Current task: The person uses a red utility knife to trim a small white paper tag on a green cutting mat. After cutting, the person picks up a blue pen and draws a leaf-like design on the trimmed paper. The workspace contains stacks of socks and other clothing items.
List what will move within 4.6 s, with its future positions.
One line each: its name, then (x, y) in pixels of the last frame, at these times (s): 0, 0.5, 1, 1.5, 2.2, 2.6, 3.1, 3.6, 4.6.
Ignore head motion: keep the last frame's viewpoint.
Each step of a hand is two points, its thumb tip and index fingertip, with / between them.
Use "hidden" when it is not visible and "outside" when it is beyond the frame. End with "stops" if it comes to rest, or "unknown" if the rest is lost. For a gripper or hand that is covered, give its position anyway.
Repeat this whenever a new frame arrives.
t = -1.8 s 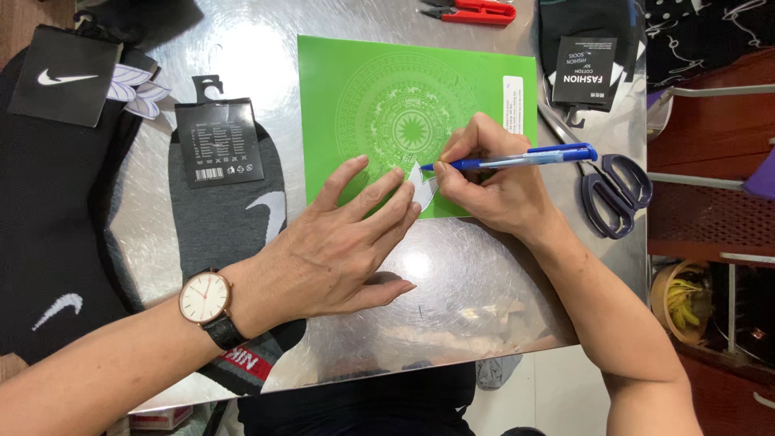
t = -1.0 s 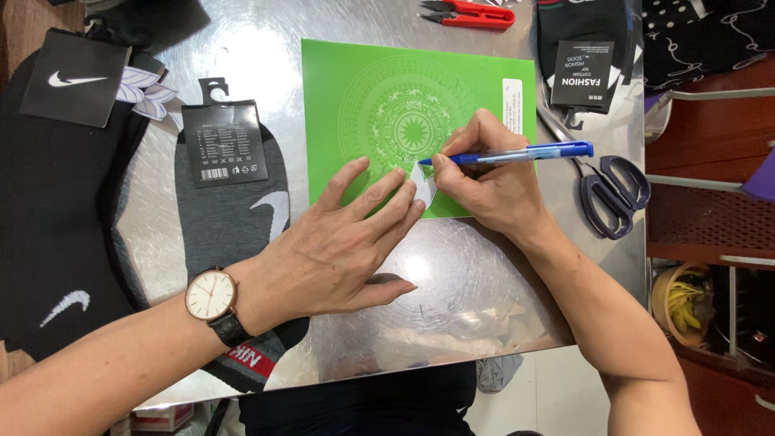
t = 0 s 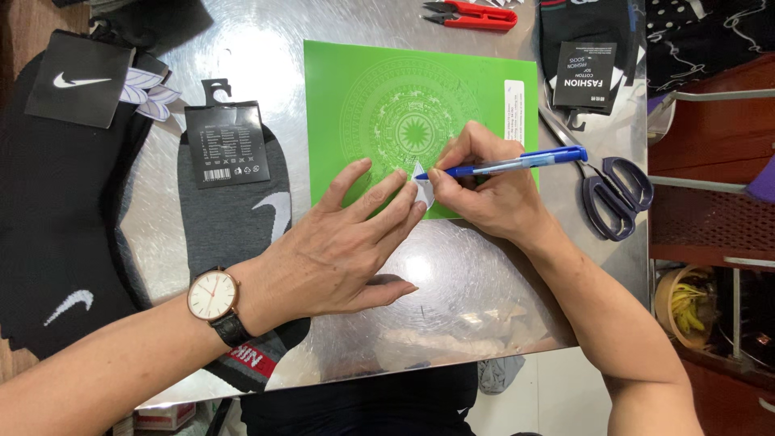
left hand: (411, 288)/(416, 203) (415, 286)/(408, 206) (416, 286)/(411, 206) (416, 286)/(410, 208) (417, 287)/(411, 209) (415, 287)/(409, 207) (415, 288)/(410, 208) (414, 287)/(409, 206) (371, 271)/(415, 184)
right hand: (433, 175)/(448, 170) (438, 172)/(453, 168) (434, 176)/(449, 171) (433, 175)/(449, 172) (432, 178)/(448, 176) (428, 181)/(445, 178) (430, 182)/(447, 179) (425, 194)/(442, 189) (428, 207)/(448, 198)

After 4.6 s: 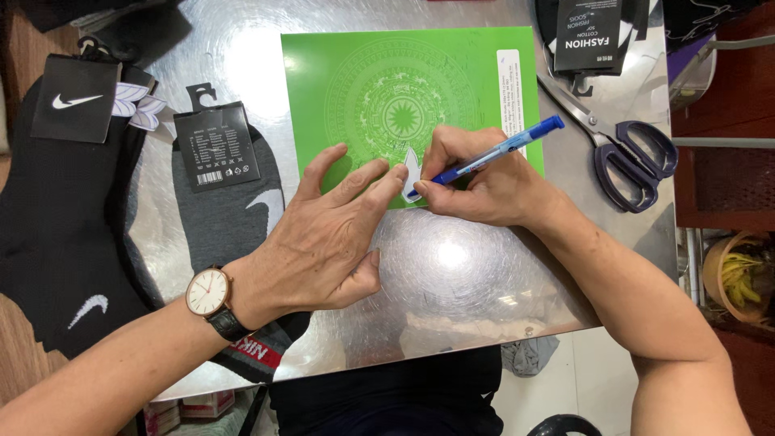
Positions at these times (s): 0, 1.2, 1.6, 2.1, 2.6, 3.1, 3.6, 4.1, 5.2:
blue ballpoint pen: (487, 157) (505, 155) (493, 170) (493, 165) (493, 163) (489, 159) (495, 156) (482, 156) (490, 152)
left hand: (362, 262)/(396, 169) (358, 263)/(394, 195) (359, 258)/(392, 197) (363, 257)/(393, 194) (363, 257)/(393, 196) (363, 254)/(396, 196) (367, 263)/(397, 198) (374, 267)/(407, 198) (372, 263)/(404, 189)
right hand: (417, 193)/(437, 182) (432, 187)/(446, 176) (424, 200)/(441, 190) (419, 191)/(440, 178) (420, 186)/(435, 175) (421, 172)/(437, 163) stops

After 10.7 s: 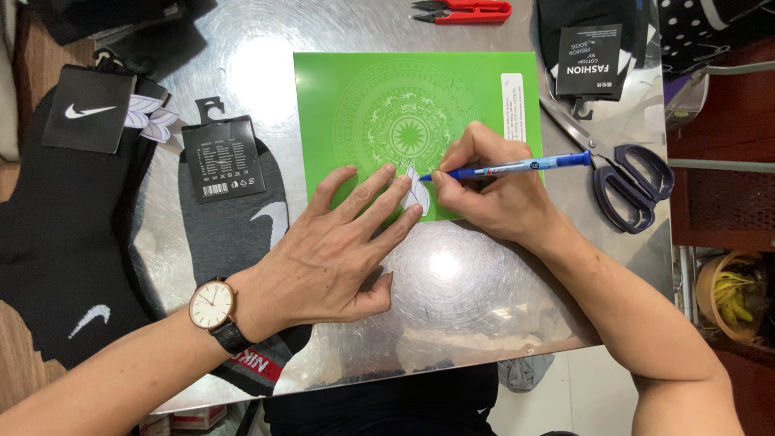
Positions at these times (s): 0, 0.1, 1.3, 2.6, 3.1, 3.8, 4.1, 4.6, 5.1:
blue ballpoint pen: (505, 167) (505, 170) (501, 172) (502, 165) (496, 156) (501, 145) (497, 157) stops
left hand: (377, 278)/(412, 207) (378, 279)/(411, 206) (382, 265)/(399, 197) (380, 272)/(400, 203) (383, 280)/(406, 206) (389, 280)/(415, 205) stops

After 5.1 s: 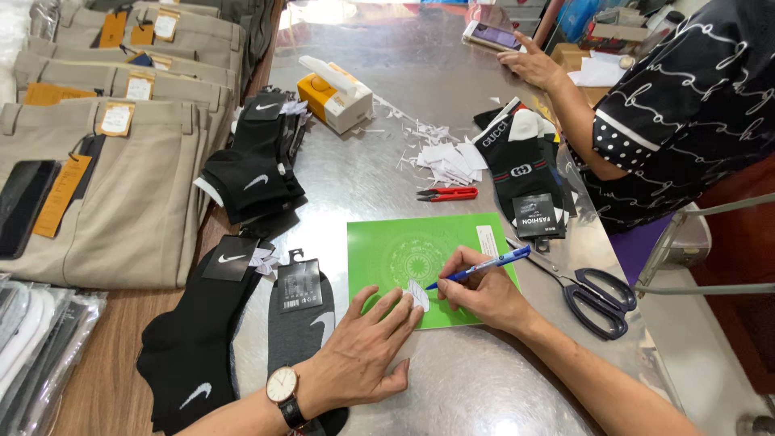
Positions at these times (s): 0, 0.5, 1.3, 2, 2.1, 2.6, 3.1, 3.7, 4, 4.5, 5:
blue ballpoint pen: (477, 269) (475, 259) (468, 263) (467, 264) (467, 265) (469, 264) (468, 265) (470, 265) (477, 252) (469, 267) (467, 269)
white leaf-shaped paper cutout: (417, 296) (414, 289) (402, 278) (403, 280) (403, 280) (402, 279) (403, 280) (405, 281) (406, 284) (413, 291) (411, 291)
left hand: (402, 369)/(415, 308) (401, 359)/(413, 298) (390, 340)/(401, 288) (391, 341)/(402, 290) (391, 341)/(402, 291) (390, 340)/(402, 292) (389, 341)/(401, 293) (391, 344)/(402, 294) (393, 349)/(407, 294) (395, 354)/(409, 303) (393, 354)/(408, 304)

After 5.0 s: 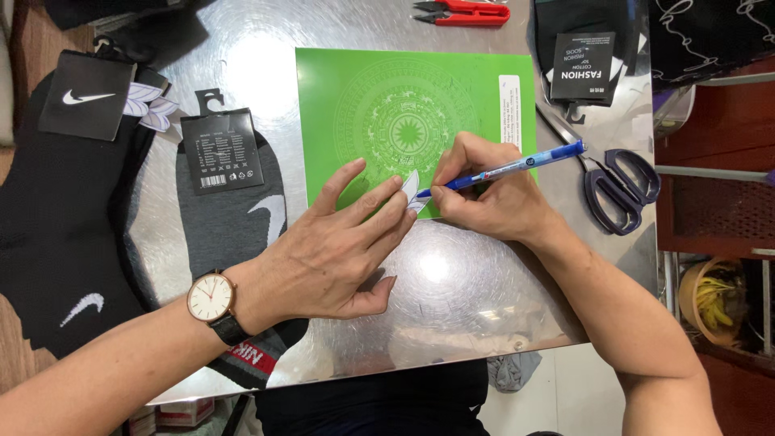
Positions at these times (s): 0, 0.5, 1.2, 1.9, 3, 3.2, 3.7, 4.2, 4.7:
right hand: (436, 191)/(448, 183) (434, 189)/(445, 181) (434, 185)/(448, 176) (435, 180)/(449, 173) (433, 193)/(448, 184) (432, 187)/(445, 180) (434, 183)/(447, 177) (430, 180)/(446, 172) (430, 175)/(446, 169)

